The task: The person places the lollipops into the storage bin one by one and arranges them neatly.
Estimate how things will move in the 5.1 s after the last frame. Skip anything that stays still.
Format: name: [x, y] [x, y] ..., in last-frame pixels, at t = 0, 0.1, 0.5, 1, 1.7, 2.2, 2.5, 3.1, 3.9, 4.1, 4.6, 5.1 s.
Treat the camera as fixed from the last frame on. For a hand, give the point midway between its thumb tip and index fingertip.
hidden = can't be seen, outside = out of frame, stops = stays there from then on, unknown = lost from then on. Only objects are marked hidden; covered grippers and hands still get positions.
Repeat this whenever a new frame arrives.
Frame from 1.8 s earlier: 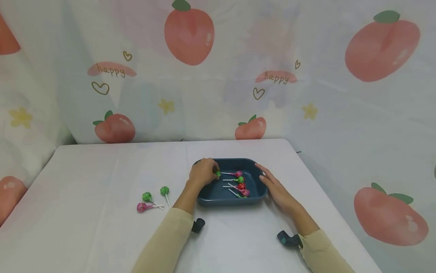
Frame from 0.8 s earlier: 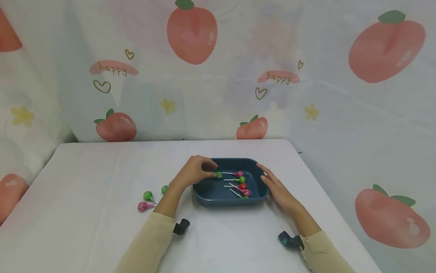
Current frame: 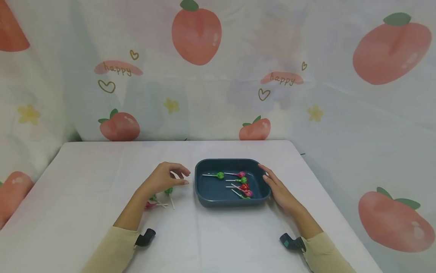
green lollipop: [168, 191] [168, 191] [168, 191] [170, 190] [170, 188] [171, 184] [172, 180] [182, 170] [207, 171] [212, 172] [217, 178] [217, 182]
left hand: [197, 179] [193, 181] [180, 185] [179, 187] [180, 189] [181, 185] [181, 181] [192, 171] [216, 172] [221, 172] [227, 177] [226, 182]

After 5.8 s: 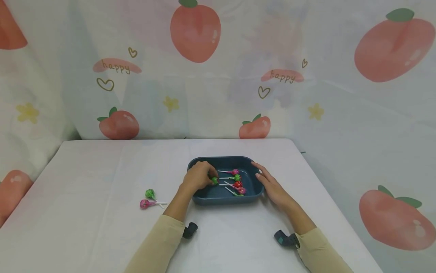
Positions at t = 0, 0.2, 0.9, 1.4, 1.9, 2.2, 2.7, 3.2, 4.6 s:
green lollipop: [151, 194] [151, 194] [151, 194] [151, 194] [151, 194] [151, 194] [151, 194] [151, 194] [132, 190]
left hand: [223, 180] [223, 179] [223, 178] [225, 176] [223, 175] [216, 178] [198, 182] [178, 188] [146, 184]

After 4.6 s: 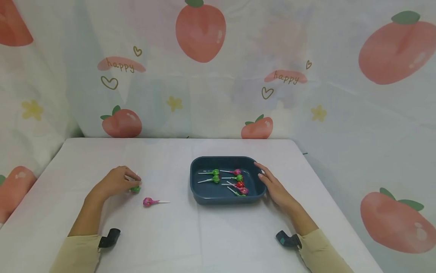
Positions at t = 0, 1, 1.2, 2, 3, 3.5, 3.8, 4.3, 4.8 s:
green lollipop: [136, 189] [132, 189] [133, 189] [136, 187] [161, 172] [179, 167] [188, 168] [203, 171] [215, 175]
left hand: [149, 183] [143, 192] [142, 192] [147, 190] [171, 174] [190, 170] [199, 171] [213, 174] [225, 177]

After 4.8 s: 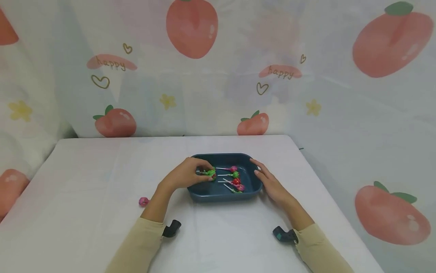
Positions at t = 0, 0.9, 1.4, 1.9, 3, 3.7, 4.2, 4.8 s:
green lollipop: [211, 173] [215, 180] [214, 181] [212, 183] stops
left hand: [220, 175] [226, 182] [224, 182] [222, 183] [221, 182] [221, 180] [218, 180] [194, 183]

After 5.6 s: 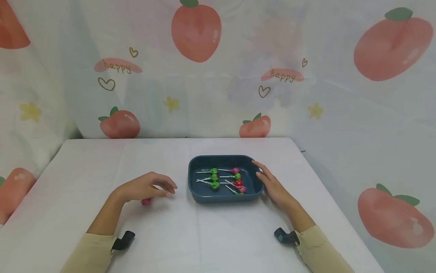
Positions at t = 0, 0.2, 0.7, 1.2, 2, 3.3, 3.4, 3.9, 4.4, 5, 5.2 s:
pink lollipop: [146, 201] [145, 200] [144, 200] [144, 201] [151, 193] [173, 179] [175, 178] [188, 176] [197, 176] [214, 177] [216, 180]
left hand: [181, 192] [173, 190] [156, 198] [154, 201] [160, 194] [183, 180] [185, 179] [199, 178] [207, 177] [224, 178] [226, 180]

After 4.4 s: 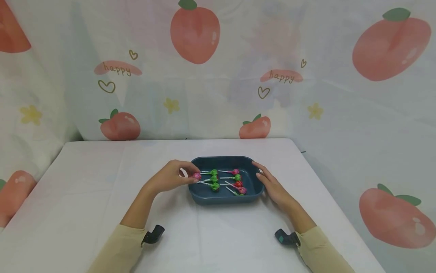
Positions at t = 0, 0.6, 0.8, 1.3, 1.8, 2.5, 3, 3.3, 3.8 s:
pink lollipop: [197, 177] [214, 178] [216, 181] [215, 181] [213, 180] [213, 183] [216, 189] [217, 193] hidden
left hand: [207, 178] [224, 179] [226, 181] [224, 181] [223, 181] [223, 183] [225, 188] stops

